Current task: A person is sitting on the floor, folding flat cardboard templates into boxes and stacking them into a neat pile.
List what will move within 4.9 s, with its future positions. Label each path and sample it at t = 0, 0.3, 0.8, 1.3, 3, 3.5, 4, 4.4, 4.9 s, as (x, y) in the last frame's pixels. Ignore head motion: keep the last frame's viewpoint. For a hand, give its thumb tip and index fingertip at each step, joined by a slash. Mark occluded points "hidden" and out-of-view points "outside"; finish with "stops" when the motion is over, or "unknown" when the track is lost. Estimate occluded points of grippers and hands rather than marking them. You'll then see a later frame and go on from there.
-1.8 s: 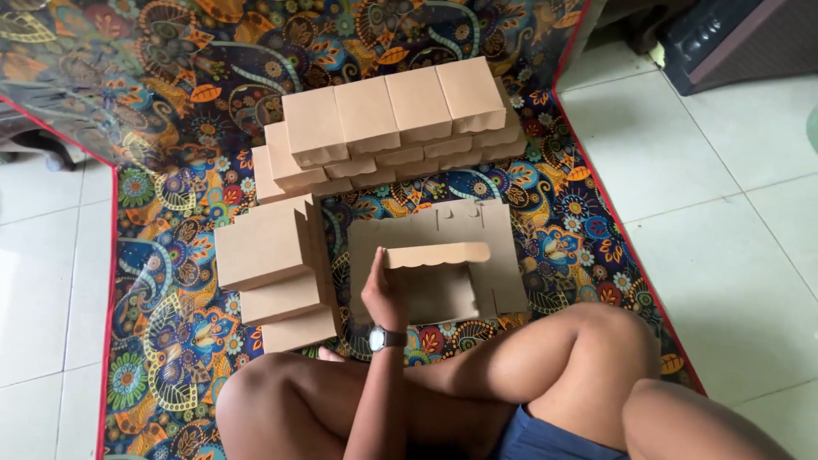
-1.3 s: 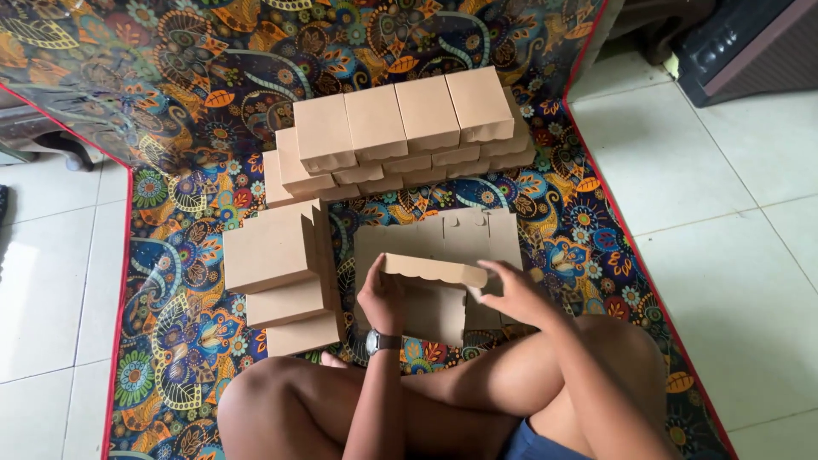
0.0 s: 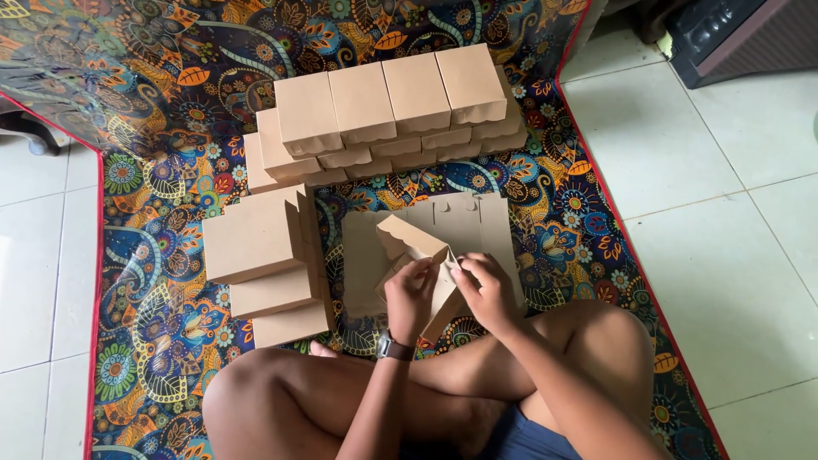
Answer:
left hand: (436, 269)/(434, 264) (445, 269)/(445, 262) (449, 272)/(445, 260) (451, 277)/(445, 254) (407, 256)/(410, 258) (409, 260)/(411, 260) (417, 273)/(413, 251) (389, 263)/(392, 260) (385, 267)/(393, 239)

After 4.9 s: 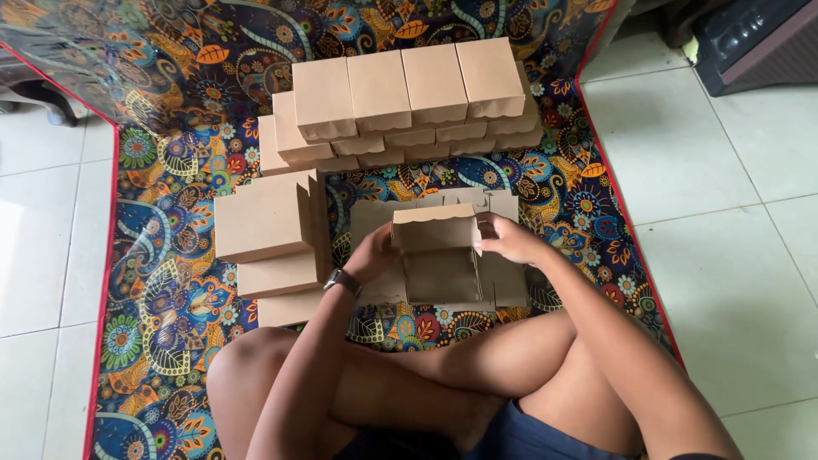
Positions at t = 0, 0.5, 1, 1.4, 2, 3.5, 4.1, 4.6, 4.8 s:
brown cardboard box with scalloped lid: (438, 256) (443, 256) (440, 259) (439, 257) (438, 245) (423, 245) (429, 237) (433, 236) (455, 209)
left hand: (397, 254)/(406, 227) (399, 259)/(404, 244) (404, 264)/(411, 254) (403, 269)/(400, 241) (413, 253)/(409, 231) (404, 238)/(386, 238) (423, 239)/(379, 229) (421, 240)/(394, 221) (410, 232)/(400, 224)
right hand: (474, 244)/(473, 219) (492, 253)/(466, 232) (486, 267)/(458, 250) (464, 275)/(451, 241) (454, 261)/(461, 245) (437, 267)/(442, 238) (460, 237)/(466, 229) (449, 249)/(465, 231) (465, 223)/(494, 211)

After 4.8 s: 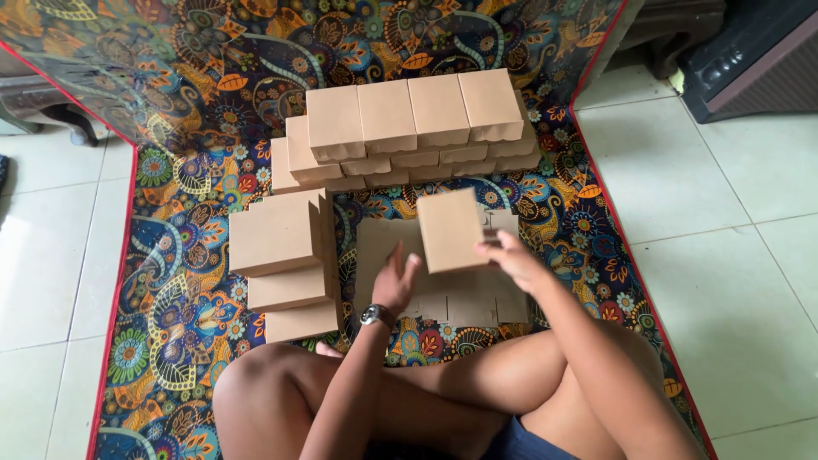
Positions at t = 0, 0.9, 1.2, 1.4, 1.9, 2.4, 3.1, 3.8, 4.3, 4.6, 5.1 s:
brown cardboard box with scalloped lid: (451, 231) (568, 222) (548, 191) (539, 183) (533, 180) (531, 175) (542, 181) stops
left hand: (408, 253)/(398, 245) (470, 328)/(472, 289) (469, 327)/(471, 289) (471, 321)/(472, 283) (470, 323)/(472, 283) (470, 321)/(473, 279) stops
right hand: (462, 245)/(490, 234) (541, 231)/(566, 207) (558, 215)/(536, 190) (552, 206)/(524, 181) (537, 199)/(518, 179) (536, 197)/(518, 177) (544, 146)/(546, 138) (534, 150)/(532, 148) (531, 150)/(532, 154) (530, 150)/(532, 153) (540, 162)/(551, 153)

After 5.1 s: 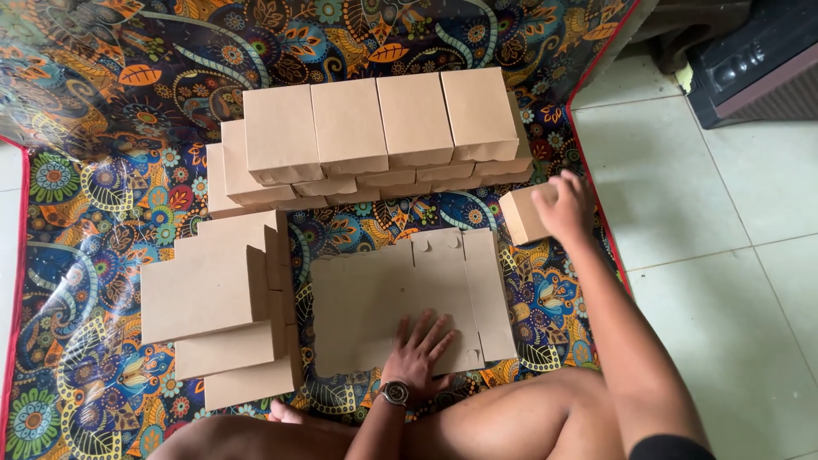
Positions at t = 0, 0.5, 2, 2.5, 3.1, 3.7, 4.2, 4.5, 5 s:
flat cardboard box template: (410, 303) (410, 303) (406, 315) (409, 316) (403, 324) (400, 316) (401, 315) (405, 317) (432, 313)
left hand: (451, 376)/(452, 328) (452, 376)/(452, 329) (452, 404)/(443, 354) (449, 402)/(443, 362) (445, 365)/(441, 364) (445, 379)/(443, 383) (444, 380)/(445, 377) (447, 372)/(455, 367) (422, 394)/(427, 390)
right hand: (539, 191)/(552, 179) (496, 214)/(520, 195) (484, 298)/(497, 290) (489, 297)/(497, 293) (449, 300)/(449, 279) (432, 270)/(431, 251) (438, 270)/(437, 263) (445, 284)/(433, 283) (490, 280)/(479, 270)

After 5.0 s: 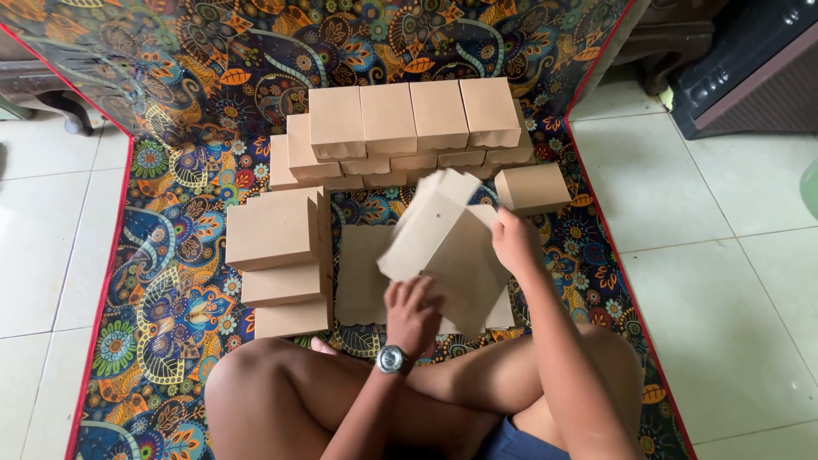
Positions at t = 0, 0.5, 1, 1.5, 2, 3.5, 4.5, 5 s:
flat cardboard box template: (450, 253) (431, 271) (423, 267) (423, 268) (420, 268) (422, 260) (427, 268) (430, 270)
left hand: (442, 303)/(446, 301) (400, 294)/(381, 287) (414, 296)/(411, 279) (420, 303)/(415, 283) (430, 299)/(418, 286) (430, 293)/(416, 278) (435, 299)/(421, 284) (425, 298)/(419, 284)
right hand: (498, 221)/(489, 215) (473, 286)/(474, 281) (454, 295)/(458, 284) (453, 295)/(460, 282) (416, 239)/(419, 229) (387, 214)/(391, 211) (790, 337)/(802, 329) (508, 297)/(514, 282)

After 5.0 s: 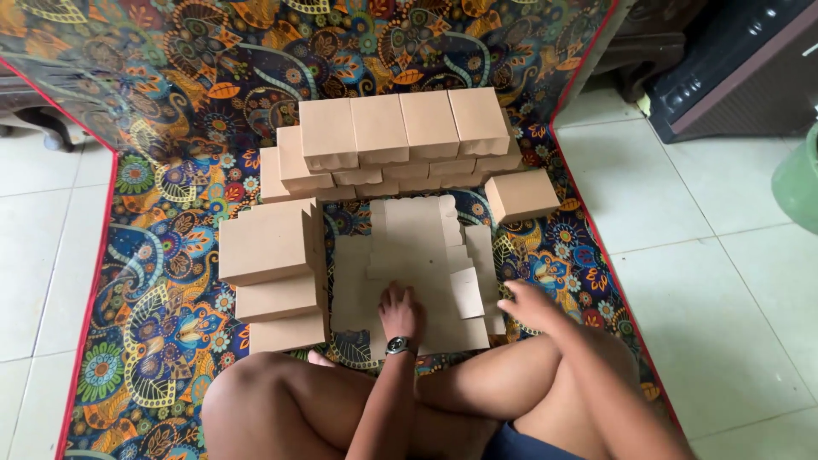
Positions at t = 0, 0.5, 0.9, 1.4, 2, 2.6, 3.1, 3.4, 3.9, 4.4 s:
left hand: (418, 302)/(412, 288) (428, 307)/(411, 287) (423, 303)/(416, 285) (423, 303)/(416, 284) (424, 303)/(417, 284) (441, 329)/(413, 283) (444, 329)/(417, 281) (443, 329)/(416, 282) (442, 329)/(416, 283) (437, 322)/(417, 285)
right hand: (499, 298)/(504, 283) (439, 331)/(438, 312) (459, 299)/(447, 275) (465, 329)/(457, 322) (460, 328)/(459, 309) (463, 332)/(452, 328) (466, 349)/(466, 343) (467, 356)/(470, 353) (463, 350)/(467, 354) (460, 335)/(445, 299)

